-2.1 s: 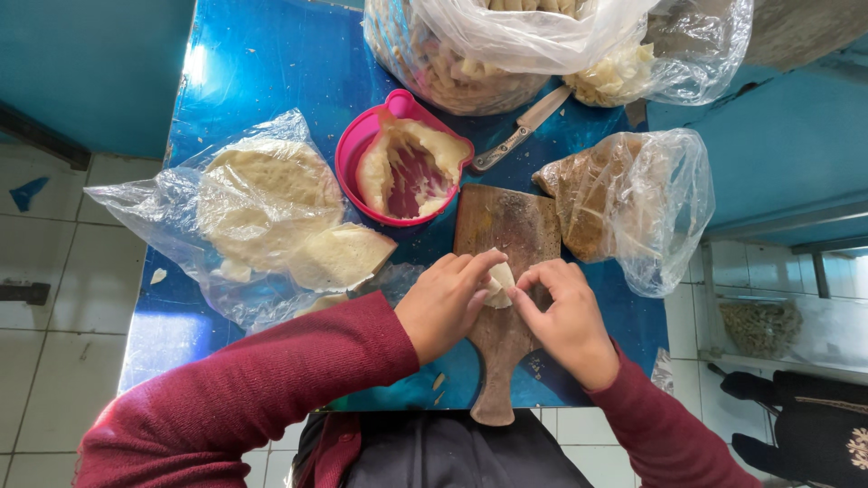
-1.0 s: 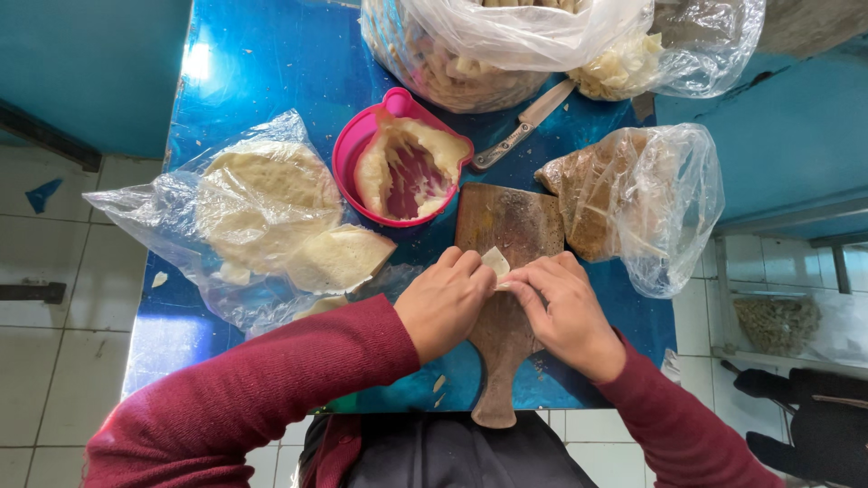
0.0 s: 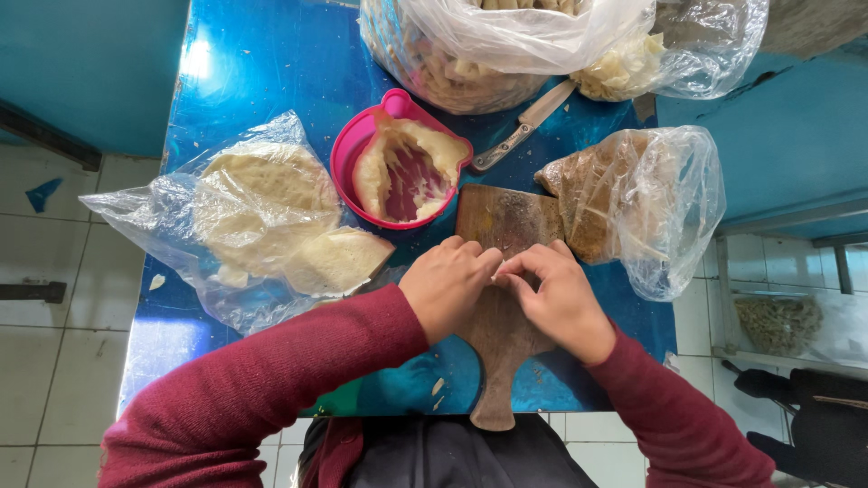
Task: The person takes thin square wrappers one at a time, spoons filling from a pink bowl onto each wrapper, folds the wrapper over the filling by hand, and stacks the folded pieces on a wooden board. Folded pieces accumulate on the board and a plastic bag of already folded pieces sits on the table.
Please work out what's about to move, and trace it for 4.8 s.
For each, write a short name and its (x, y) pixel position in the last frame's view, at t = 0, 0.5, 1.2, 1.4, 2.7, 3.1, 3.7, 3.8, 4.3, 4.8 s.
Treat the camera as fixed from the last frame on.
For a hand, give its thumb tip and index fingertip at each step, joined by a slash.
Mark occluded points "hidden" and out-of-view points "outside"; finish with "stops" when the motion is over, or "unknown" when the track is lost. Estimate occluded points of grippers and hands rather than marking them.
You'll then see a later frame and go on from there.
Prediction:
thin square wrapper: hidden hidden hidden hidden (346, 317) (372, 311) (506, 235) (504, 234) (512, 228) (512, 233)
left hand: (472, 288)/(484, 274) (477, 288)/(482, 276) (479, 275)/(482, 264) (483, 274)/(489, 262) (304, 331)/(290, 315) (342, 347)/(330, 334) (484, 239)/(498, 202) (480, 240)/(499, 195) (475, 236)/(492, 189) (491, 243)/(496, 224)
right hand: (507, 281)/(504, 273) (506, 282)/(505, 272) (510, 267)/(507, 260) (511, 265)/(507, 256) (573, 9)/outside (363, 374)/(336, 281) (516, 225)/(516, 214) (518, 223)/(528, 205) (539, 221)/(527, 218) (548, 231)/(548, 227)

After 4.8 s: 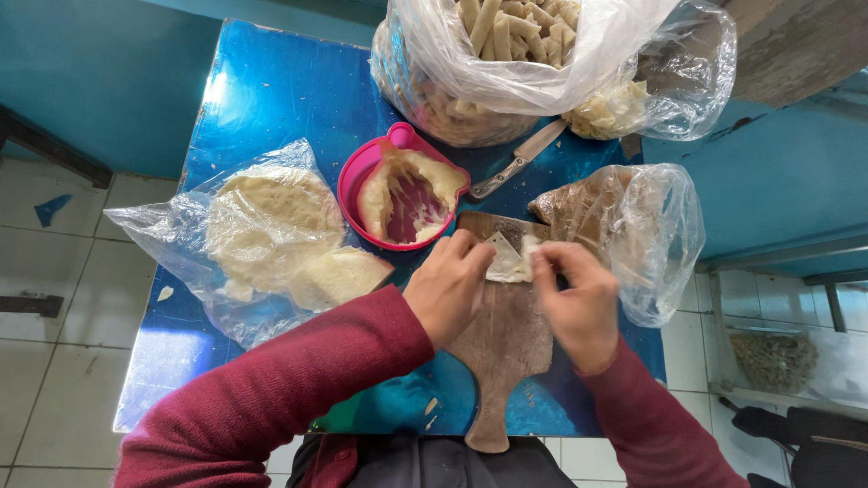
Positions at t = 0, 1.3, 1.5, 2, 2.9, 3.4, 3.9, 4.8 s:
thin square wrapper: hidden (347, 278) (351, 277) (437, 283) (500, 297) (495, 295) (493, 299) hidden
small stack of square wrappers: hidden hidden hidden hidden hidden (360, 277) (357, 280) (495, 306)
left hand: (485, 268)/(489, 251) (340, 318)/(320, 306) (344, 315)/(323, 298) (418, 281)/(419, 246) (488, 305)/(494, 271) (343, 326)/(345, 285) (339, 299)/(338, 291) (483, 309)/(498, 281)
right hand: (536, 259)/(537, 255) (491, 308)/(503, 289) (505, 296)/(520, 284) (510, 299)/(513, 282) (510, 292)/(522, 285) (514, 280)/(523, 267) (507, 288)/(515, 273) (507, 307)/(514, 294)

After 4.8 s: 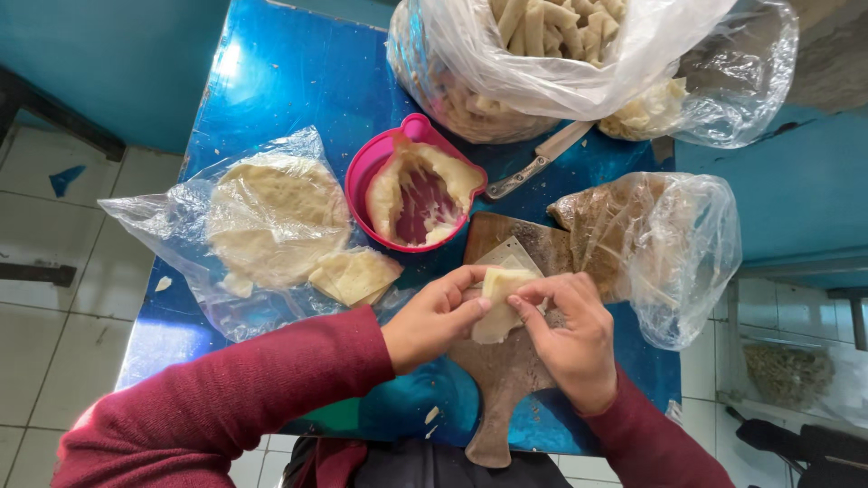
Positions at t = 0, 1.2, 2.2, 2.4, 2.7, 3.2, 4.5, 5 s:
small stack of square wrappers: (500, 301) (432, 298) (494, 309) (495, 307) (494, 298) (464, 279) (485, 286) (475, 278)
left hand: (489, 303)/(506, 276) (448, 303)/(453, 291) (479, 322)/(487, 288) (482, 318)/(492, 278) (464, 304)/(486, 271) (458, 289)/(454, 254) (484, 290)/(486, 257) (470, 286)/(468, 254)
right hand: (512, 303)/(520, 291) (525, 329)/(522, 323) (505, 324)/(523, 297) (512, 316)/(526, 303) (509, 356)/(514, 346) (520, 326)/(528, 319) (485, 359)/(485, 340) (514, 292)/(522, 284)

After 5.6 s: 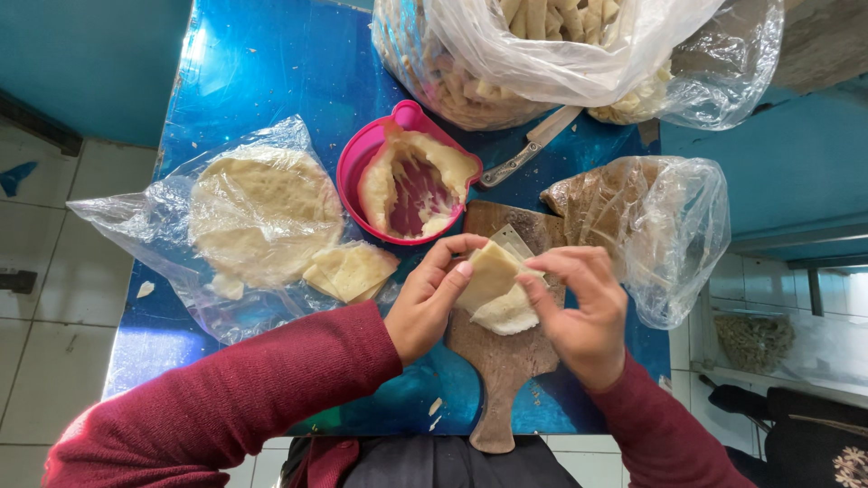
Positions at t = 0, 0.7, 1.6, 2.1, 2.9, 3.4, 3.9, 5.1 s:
small stack of square wrappers: (487, 274) (483, 277) (494, 308) (498, 313) (498, 318) (482, 287) (487, 294) (501, 319)
thin square wrapper: hidden (477, 353) (501, 351) (501, 351) (501, 351) hidden hidden hidden
thin square wrapper: hidden hidden hidden hidden hidden (473, 382) (492, 351) (498, 366)
left hand: (468, 267)/(485, 246) (461, 270)/(475, 240) (481, 309)/(500, 257) (482, 317)/(503, 255) (492, 318)/(505, 261) (466, 291)/(469, 233) (469, 296)/(473, 236) (477, 320)/(474, 246)
right hand: (524, 278)/(534, 261) (506, 343)/(511, 335) (517, 315)/(526, 302) (521, 316)/(529, 309) (521, 334)/(520, 326) (499, 384)/(497, 372) (515, 332)/(524, 321) (541, 337)/(545, 322)

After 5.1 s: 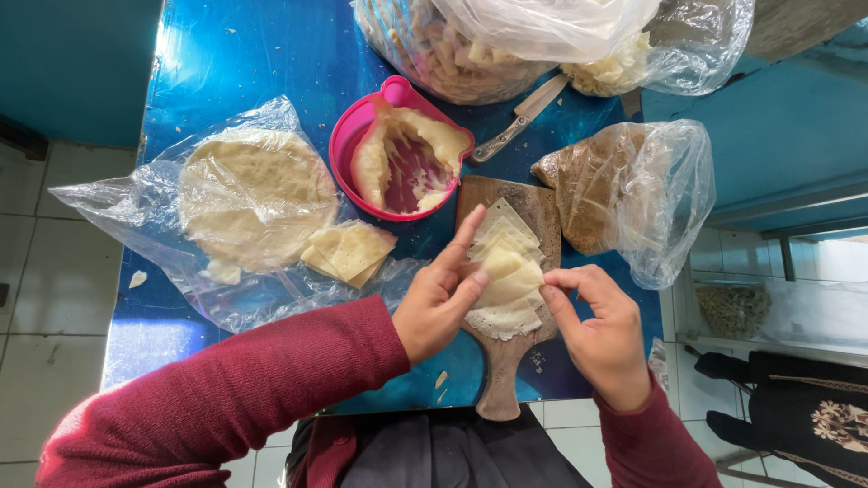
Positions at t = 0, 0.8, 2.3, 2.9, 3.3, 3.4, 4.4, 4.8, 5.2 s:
small stack of square wrappers: (505, 278) (492, 266) (509, 285) (504, 290) (507, 300) (507, 301) (505, 311) stops
thin square wrapper: hidden (498, 317) (503, 339) (503, 339) hidden hidden hidden hidden hidden
left hand: (482, 281)/(475, 209) (467, 275)/(449, 199) (482, 301)/(476, 213) (475, 306)/(483, 219) (491, 310)/(485, 225) (492, 308)/(487, 225) (489, 310)/(498, 232) (485, 298)/(491, 227) (497, 300)/(497, 235)
right hand: (544, 293)/(547, 278) (522, 316)/(529, 297) (533, 314)/(549, 300) (572, 293)/(587, 290) (522, 303)/(542, 292) (523, 303)/(539, 295) (532, 312)/(542, 303) (538, 317)/(542, 314) (544, 319)/(537, 309)

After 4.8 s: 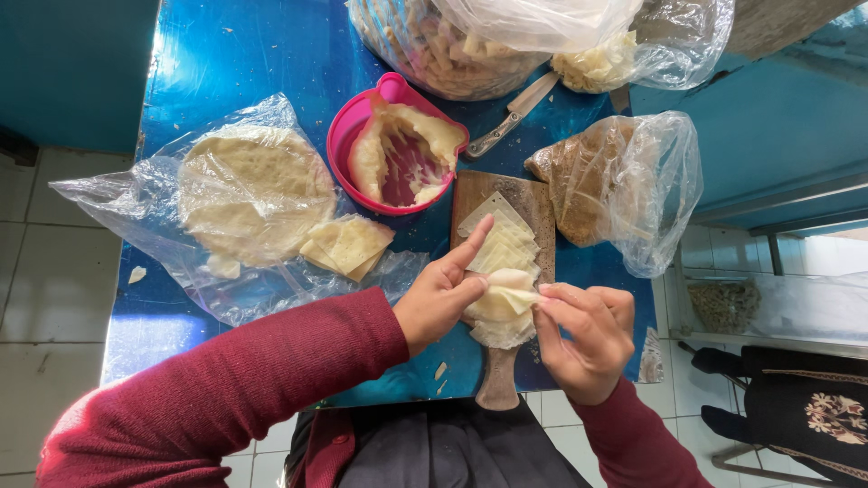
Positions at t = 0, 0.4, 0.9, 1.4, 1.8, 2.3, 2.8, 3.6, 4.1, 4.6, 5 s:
small stack of square wrappers: (500, 296) (505, 299) (504, 298) (494, 279) (491, 274) (513, 286) (413, 289) (352, 261) (359, 274) (344, 283) (344, 283)
thin square wrapper: hidden hidden (520, 308) (489, 356) (500, 341) (507, 334) stops
left hand: (485, 287)/(488, 217) (496, 289)/(495, 225) (493, 283)/(495, 223) (477, 262)/(468, 202) (491, 280)/(465, 198) (498, 296)/(483, 212) (400, 302)/(381, 219) (336, 277)/(339, 222) (357, 295)/(348, 228) (507, 378)/(503, 333) (511, 377)/(504, 331)
right hand: (537, 303)/(541, 299) (543, 306)/(536, 294) (539, 312)/(544, 311) (511, 351)/(514, 340) (521, 333)/(527, 322) (523, 310)/(537, 260) (473, 290)/(462, 252) (449, 159)/(454, 158) (445, 179)/(435, 167) (569, 318)/(525, 304) (578, 309)/(534, 302)

